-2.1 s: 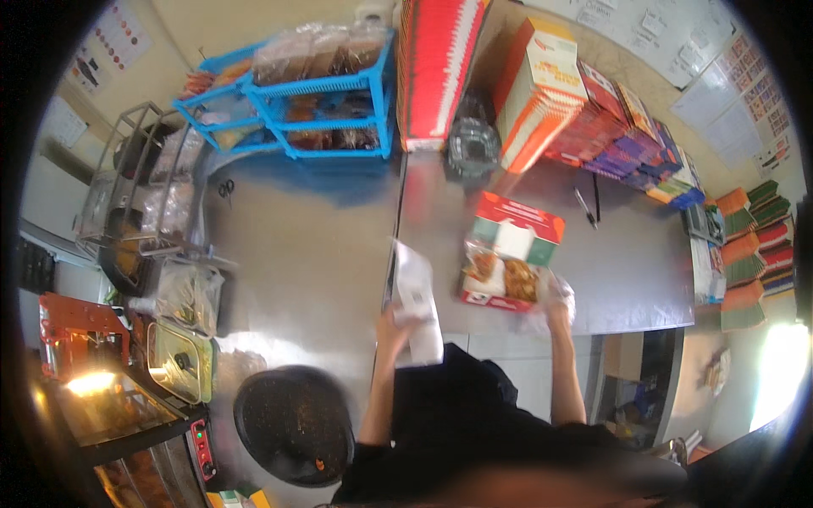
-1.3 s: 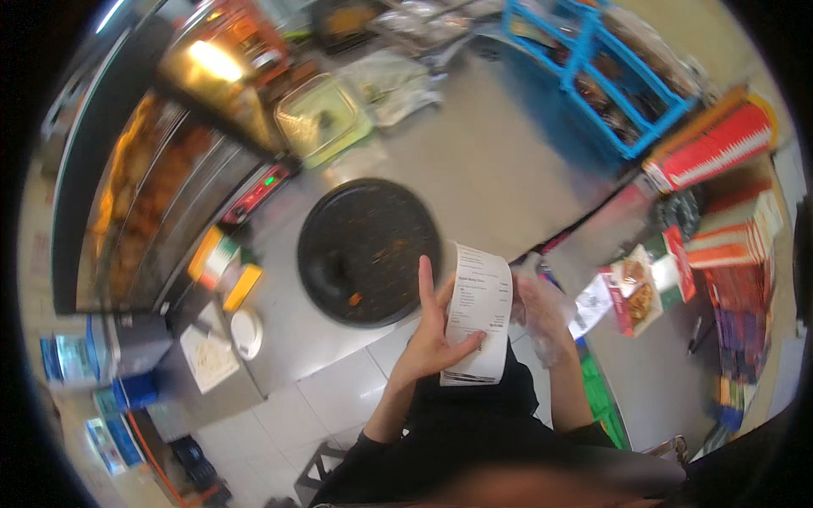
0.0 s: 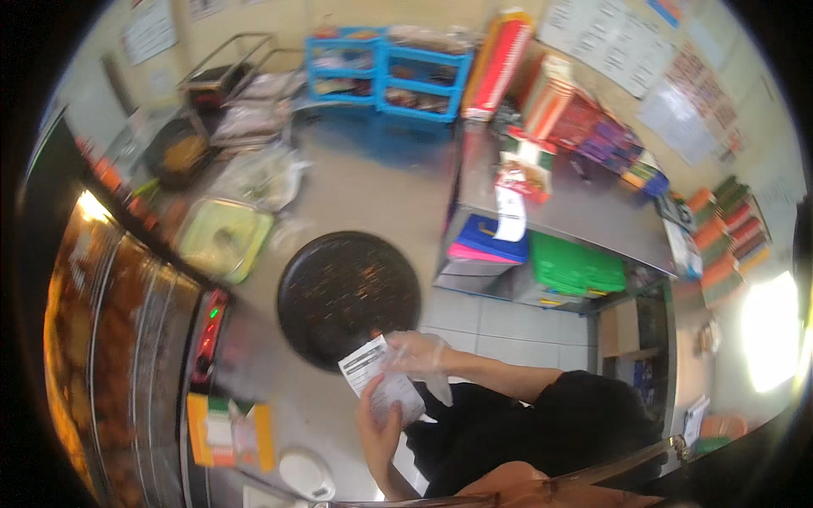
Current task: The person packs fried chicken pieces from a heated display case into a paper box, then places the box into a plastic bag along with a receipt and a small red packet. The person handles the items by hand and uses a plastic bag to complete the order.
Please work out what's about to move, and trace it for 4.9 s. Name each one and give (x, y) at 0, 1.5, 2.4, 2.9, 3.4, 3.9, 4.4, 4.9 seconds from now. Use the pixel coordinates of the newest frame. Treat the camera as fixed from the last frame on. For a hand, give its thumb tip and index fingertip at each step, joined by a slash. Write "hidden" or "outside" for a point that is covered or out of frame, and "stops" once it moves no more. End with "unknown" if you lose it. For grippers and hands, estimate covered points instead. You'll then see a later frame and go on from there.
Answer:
long paper receipt: (381, 381) (518, 228) (176, 311) (151, 376) (230, 498) (258, 451) (280, 428) (265, 455)
orange and yellow paper box: (230, 432) (230, 432) (230, 432) (230, 432) (230, 432) (230, 432) (247, 386) (241, 389)
sliding glass door: (140, 337) (140, 337) (135, 363) (152, 431) (145, 408) stops
round fried chicken piece: hidden hidden hidden hidden (129, 280) (244, 422) (268, 418) (268, 418)
paper-wrapped rice ball: (244, 438) (244, 438) (244, 438) (244, 438) (244, 438) (257, 408) (271, 380) (267, 391)
left hand: (398, 406)/(377, 374) (503, 211)/(499, 194) (171, 311)/(161, 311) (142, 385)/(137, 381) (239, 507)/(225, 499) (273, 441)/(261, 439) (290, 419)/(276, 420) (275, 451)/(253, 451)
right hand: (384, 356)/(381, 347) (560, 195)/(563, 186) (414, 218)/(415, 202) (231, 299)/(221, 284) (139, 283)/(126, 261) (234, 421)/(238, 408) (268, 373)/(267, 365) (154, 271)/(147, 265)

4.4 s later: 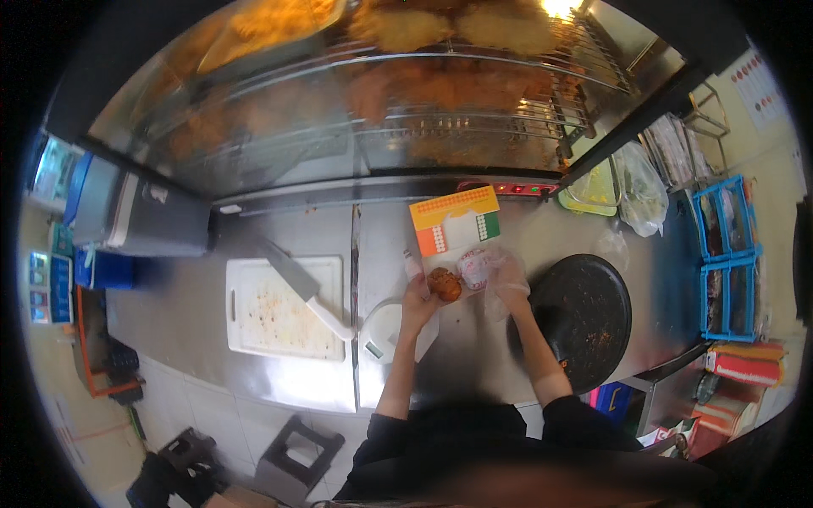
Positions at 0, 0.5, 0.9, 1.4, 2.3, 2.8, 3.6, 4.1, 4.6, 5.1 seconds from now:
long paper receipt: (415, 282) (388, 281) (382, 277) (396, 285) (385, 284) (396, 276) (381, 292) (386, 277) (385, 283) (406, 280)
fried chicken piece: hidden hidden hidden (566, 199) (575, 98) hidden hidden hidden hidden hidden
fried chicken drumstick: hidden hidden hidden hidden hidden hidden hidden hidden (551, 92) (514, 251)
left hand: (433, 293)/(421, 274) (399, 293)/(384, 265) (388, 298)/(368, 271) (396, 300)/(381, 276) (390, 296)/(372, 271) (404, 283)/(383, 260) (382, 293)/(362, 270) (390, 291)/(368, 267) (385, 292)/(364, 268) (428, 294)/(415, 273)
right hand: (481, 262)/(485, 256) (562, 117)/(560, 102) (559, 96)/(571, 84) (581, 202)/(564, 169) (560, 91)/(581, 90) (552, 58)/(567, 57) (544, 49)/(554, 46) (546, 85)/(550, 81) (561, 101)/(564, 77) (498, 257)/(511, 236)

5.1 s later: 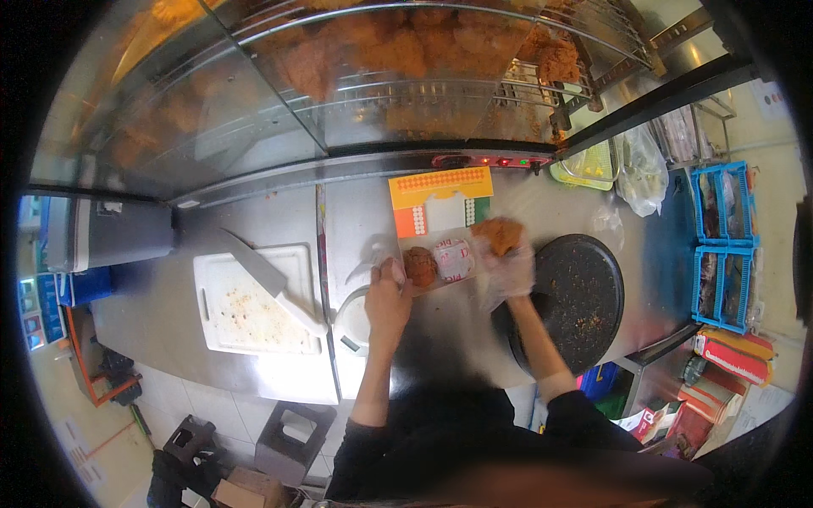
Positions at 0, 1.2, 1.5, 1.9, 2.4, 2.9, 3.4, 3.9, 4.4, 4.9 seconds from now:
long paper receipt: (379, 267) (419, 293) (420, 292) (417, 295) (391, 291) (389, 287) (396, 280) (382, 284) (365, 292) (352, 301)
orange and yellow paper box: (441, 229) (467, 230) stops
round fried chicken piece: (420, 267) (445, 270) (446, 269) (446, 270) (456, 260) (589, 61) hidden hidden hidden hidden
paper-wrapped rice ball: (452, 259) (472, 260) stops
left hand: (404, 282)/(389, 259) (448, 294)/(428, 275) (446, 293)/(425, 269) (444, 294)/(424, 270) (388, 291)/(359, 270) (399, 288)/(363, 261) (410, 281)/(371, 255) (386, 289)/(349, 264) (371, 295)/(332, 272) (361, 300)/(323, 278)
right hand: (481, 243)/(497, 220) (502, 260)/(516, 230) (502, 256)/(499, 233) (466, 265)/(464, 252) (450, 278)/(443, 250) (582, 38)/(592, 46) (526, 14)/(535, 18) outside outside (572, 51)/(588, 42)

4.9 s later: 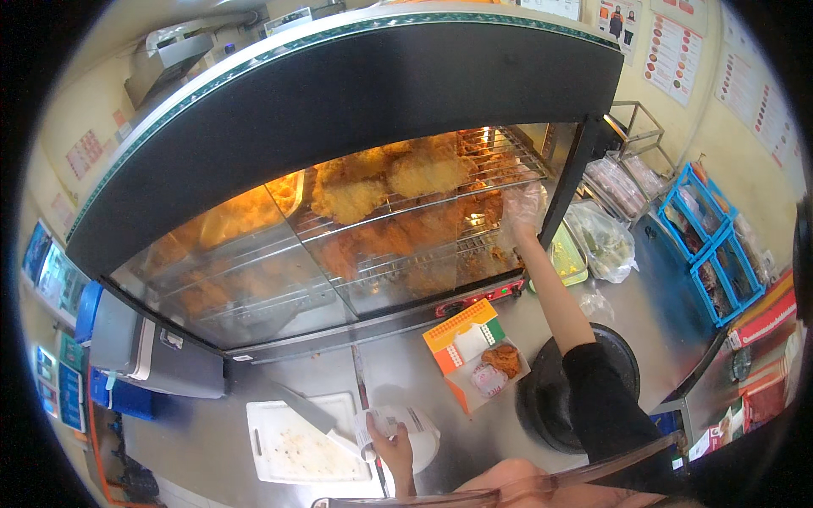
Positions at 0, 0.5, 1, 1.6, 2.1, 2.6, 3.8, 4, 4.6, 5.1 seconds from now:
long paper receipt: (394, 428) (407, 422) (453, 397) (442, 408) (441, 408) (442, 407) (403, 256) (470, 240) (471, 399) (444, 368)
orange and yellow paper box: (476, 357) (476, 357) (475, 353) (477, 356) (475, 356) (474, 353) (471, 352) (471, 352) (482, 341) (487, 332)
sliding glass door: (340, 257) (340, 257) (340, 257) (340, 257) (340, 257) (340, 257) (371, 261) (434, 258) (419, 244) (419, 244)
fried chicken piece: hidden (503, 215) (493, 363) (460, 385) (459, 391) (454, 379) (461, 367) (461, 367) (461, 367) (458, 359)
paper-wrapped rice ball: (488, 380) (488, 380) (488, 380) (488, 380) (488, 380) (488, 380) (488, 380) (488, 380) (488, 380) (483, 360)
left hand: (401, 426)/(367, 413) (410, 422)/(378, 409) (471, 405)/(449, 392) (467, 413)/(448, 398) (465, 413)/(445, 400) (466, 409)/(447, 397) (417, 264)/(390, 240) (491, 258)/(477, 228) (465, 396)/(451, 392) (454, 374)/(444, 366)
right hand: (505, 190)/(514, 175) (509, 227)/(507, 216) (500, 366)/(497, 350) (477, 387)/(468, 372) (481, 394)/(476, 377) (461, 389)/(465, 372) (546, 369)/(542, 358) (530, 371)/(528, 354) (493, 347)/(495, 342) (500, 346)/(504, 342)

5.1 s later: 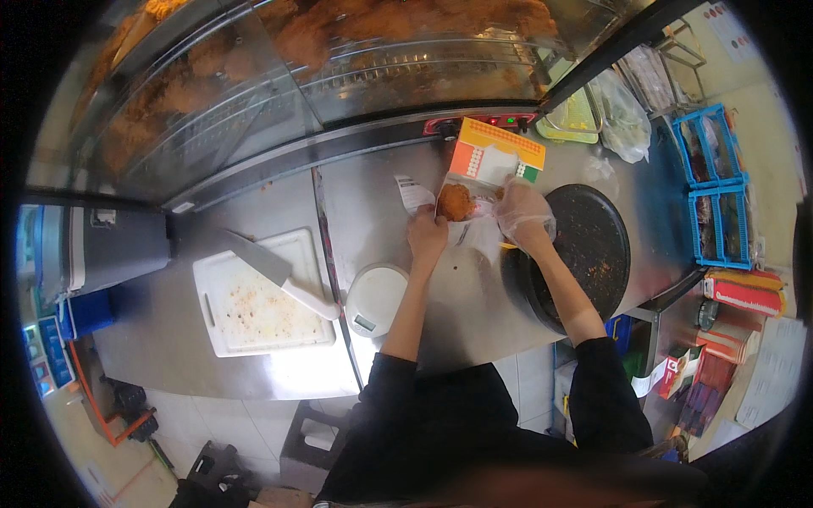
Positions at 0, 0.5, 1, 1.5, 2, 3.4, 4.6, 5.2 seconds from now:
long paper receipt: (429, 210) (431, 264) (431, 233) (415, 286) (642, 431) (639, 422) (637, 431) (664, 425)
orange and yellow paper box: (492, 174) (479, 183) (478, 186) (501, 224) (650, 414) (656, 436) stops
fried chicken drumstick: (503, 206) (503, 206) (500, 214) (538, 253) (640, 439) (656, 449) (648, 447) (645, 450)
fried chicken piece: (455, 202) (444, 208) (448, 214) (458, 257) (643, 400) (657, 430) (642, 433) (650, 436)
paper-wrapped rice ball: (481, 208) (478, 214) (475, 219) (513, 274) (636, 426) hidden (644, 442) (644, 444)
left hand: (441, 218)/(429, 207) (431, 255)/(416, 240) (437, 228)/(425, 207) (445, 307)/(434, 265) (647, 424)/(659, 409) (639, 429)/(643, 421) (637, 433)/(644, 424) (652, 447)/(661, 433)
right hand: (503, 195)/(507, 191) (446, 220)/(442, 198) (523, 215)/(523, 212) (536, 222)/(531, 216) (646, 442)/(643, 434) (654, 435)/(659, 431) (641, 450)/(644, 448) (661, 450)/(664, 448)

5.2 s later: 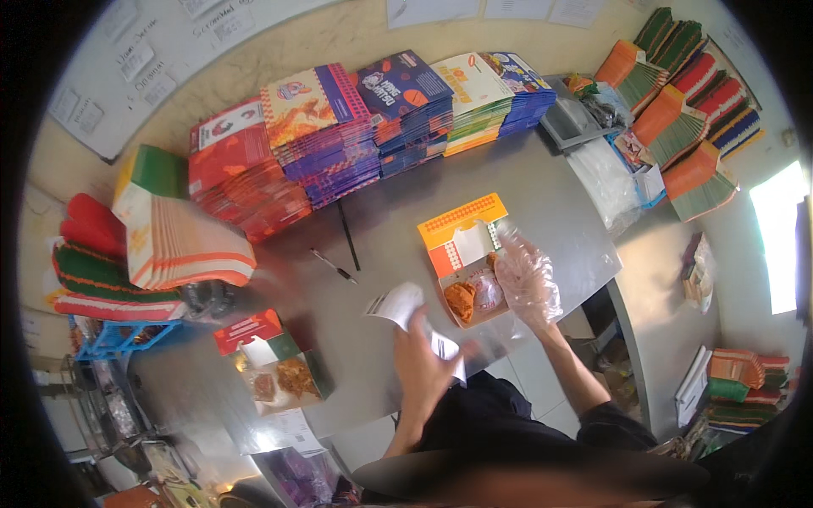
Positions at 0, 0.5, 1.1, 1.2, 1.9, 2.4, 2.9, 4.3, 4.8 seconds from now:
long paper receipt: (413, 324) (305, 283) (136, 410) (188, 383) (382, 341) (382, 338) (380, 348) stops
orange and yellow paper box: (473, 262) (473, 262) (473, 262) (473, 262) (473, 262) (473, 262) (473, 262) (491, 311) (489, 310)
ballpoint pen: (335, 267) (334, 264) (332, 262) (342, 283) (404, 320) (403, 339) hidden (369, 348) (369, 348)
left hand: (471, 334)/(438, 308) (366, 310)/(334, 287) (159, 389)/(138, 393) (233, 396)/(215, 384) (394, 351)/(359, 313) (395, 352)/(358, 311) (412, 308)/(366, 268) (498, 324)/(506, 298) (506, 332)/(501, 316)
right hand: (496, 261)/(496, 235) (355, 314)/(375, 264) (338, 272)/(342, 264) (346, 284)/(346, 274) (385, 326)/(396, 329) (383, 338)/(394, 339) (496, 235)/(519, 207) (524, 305)/(521, 268) (517, 314)/(501, 302)

